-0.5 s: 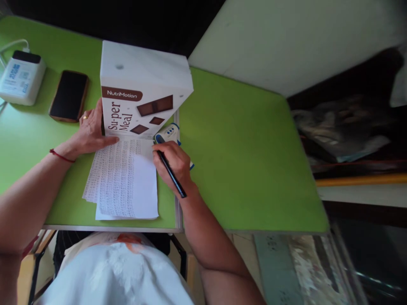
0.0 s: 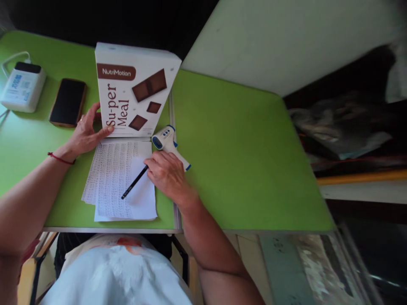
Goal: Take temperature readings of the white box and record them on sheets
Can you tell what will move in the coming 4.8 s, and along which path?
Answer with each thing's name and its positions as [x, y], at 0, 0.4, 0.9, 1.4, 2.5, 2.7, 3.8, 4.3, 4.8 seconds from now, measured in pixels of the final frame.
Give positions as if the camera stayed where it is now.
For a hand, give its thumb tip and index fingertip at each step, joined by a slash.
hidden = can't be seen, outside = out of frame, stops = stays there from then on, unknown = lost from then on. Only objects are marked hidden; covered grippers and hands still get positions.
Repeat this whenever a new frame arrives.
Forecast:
white NutriMotion Super Meal box: [136, 96] [133, 95] [129, 95] [131, 97] [132, 97] [131, 97] [129, 95] stops
white and blue infrared thermometer: [169, 146] [168, 145] [154, 145] [144, 144] [145, 145] [145, 145] [156, 144] [160, 142] [183, 126]
right hand: [152, 163]/[146, 168] [160, 153]/[168, 142] [147, 152]/[144, 158] [135, 150]/[135, 156] [136, 150]/[137, 156] [136, 150]/[136, 155] [145, 151]/[143, 157] [148, 150]/[146, 155] [167, 140]/[174, 130]

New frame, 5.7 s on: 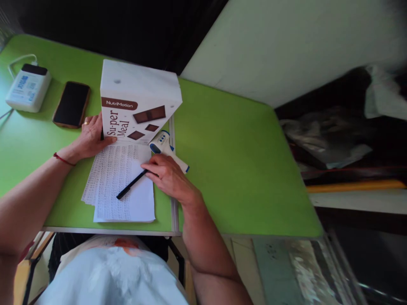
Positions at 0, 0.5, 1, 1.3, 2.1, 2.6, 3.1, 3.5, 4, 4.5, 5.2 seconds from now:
black pen: [134, 182] [170, 170] [162, 168] [160, 168] [161, 168] [163, 168] [165, 168] [163, 168] [166, 166] [167, 167] [158, 175]
left hand: [118, 141]/[113, 118] [125, 162]/[112, 112] [123, 163]/[115, 112] [123, 162]/[117, 112] [124, 162]/[117, 112] [123, 163]/[116, 112] [125, 161]/[114, 113] [123, 161]/[116, 112] [124, 161]/[113, 112] [122, 162]/[115, 112] [123, 143]/[115, 113]
right hand: [146, 171]/[139, 171] [145, 162]/[149, 163] [141, 161]/[144, 167] [141, 162]/[143, 167] [142, 161]/[145, 166] [142, 161]/[145, 166] [144, 160]/[146, 165] [143, 161]/[147, 166] [145, 159]/[148, 165] [147, 160]/[149, 165] [149, 159]/[143, 161]

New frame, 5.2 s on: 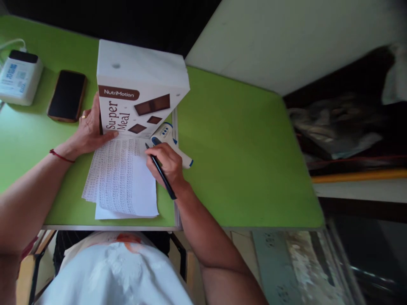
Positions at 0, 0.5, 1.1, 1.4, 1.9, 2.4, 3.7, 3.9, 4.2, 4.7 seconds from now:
white NutriMotion Super Meal box: [139, 91] [136, 84] [133, 85] [135, 94] [135, 93] [136, 92] [136, 91] [137, 91] [133, 90] [137, 93]
black pen: [161, 171] [135, 183] stops
white and blue infrared thermometer: [170, 142] [165, 141] [162, 143] [150, 149] [146, 148] [146, 147] [146, 148] [150, 143] [165, 146] [164, 144]
left hand: [123, 137]/[112, 105] [115, 118]/[109, 109] [114, 119]/[108, 115] [116, 125]/[109, 119] [116, 126]/[111, 120] [117, 127]/[111, 120] [117, 127]/[110, 117] [117, 128]/[109, 115] [116, 128]/[110, 111] [114, 131]/[110, 111]
right hand: [150, 154]/[144, 156] [161, 150]/[161, 138] [154, 150]/[151, 149] [143, 153]/[141, 160] [136, 152]/[137, 158] [139, 151]/[138, 158] [136, 152]/[139, 157] [142, 155]/[143, 151] [161, 160]/[164, 145] [157, 153]/[163, 144]

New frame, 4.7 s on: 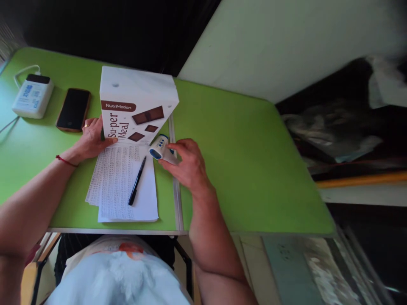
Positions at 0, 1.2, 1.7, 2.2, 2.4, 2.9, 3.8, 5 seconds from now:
black pen: [137, 181] [168, 168] [164, 170] [164, 170] [166, 170] [165, 170] [164, 169] [163, 167]
left hand: [116, 140]/[113, 122] [118, 154]/[113, 119] stops
right hand: [157, 159]/[162, 151] [142, 164]/[145, 166] [140, 164]/[143, 168] [141, 164]/[144, 169] [142, 163]/[145, 168] [142, 164]/[145, 168] [144, 163]/[147, 168] [146, 162]/[148, 167]

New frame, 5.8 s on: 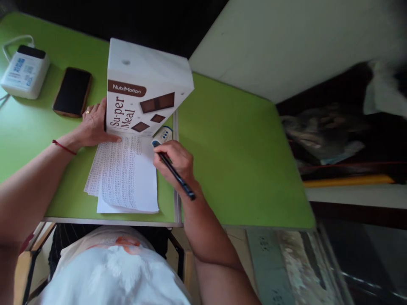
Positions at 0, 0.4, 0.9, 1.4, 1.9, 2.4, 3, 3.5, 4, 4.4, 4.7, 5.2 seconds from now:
white NutriMotion Super Meal box: [146, 89] [140, 91] [135, 92] [135, 87] [134, 95] [137, 99] [137, 99] [130, 96] [133, 99] [137, 103] stops
black pen: [174, 172] [132, 187] [133, 190] [133, 190] [133, 190] [133, 190] [133, 190] [133, 190] [133, 190] [144, 177] [202, 177] [169, 164]
white and blue infrared thermometer: [165, 138] [165, 138] [163, 130] [156, 138] [147, 148] [145, 152] [147, 153] [166, 146] [164, 146] [172, 151] stops
left hand: [122, 141]/[114, 104] [120, 132]/[113, 95] [119, 121]/[109, 98] [124, 115]/[116, 107] [118, 118]/[112, 105] [128, 134]/[124, 112] [129, 135]/[126, 113] [121, 134]/[117, 103] unknown
right hand: [156, 154]/[151, 155] [150, 162]/[144, 164] [155, 141]/[162, 138] [146, 142]/[146, 145] [136, 145]/[137, 148] [133, 148]/[135, 154] [134, 148]/[138, 157] [159, 158]/[164, 147] [159, 153]/[163, 148] [154, 162]/[159, 170] [151, 149]/[154, 148] [146, 151]/[149, 156]

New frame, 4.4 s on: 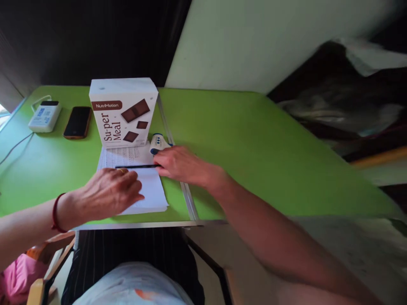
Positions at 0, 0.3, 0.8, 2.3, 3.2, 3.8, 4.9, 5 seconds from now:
black pen: [138, 166] [174, 142] [153, 146] [152, 149] [153, 149] stops
left hand: [141, 191]/[127, 193] [140, 180]/[138, 177] [145, 192]/[141, 178] stops
right hand: [157, 166]/[163, 171] [147, 150]/[151, 150] [146, 155]/[150, 160] [146, 157]/[150, 162] [147, 156]/[151, 161] stops

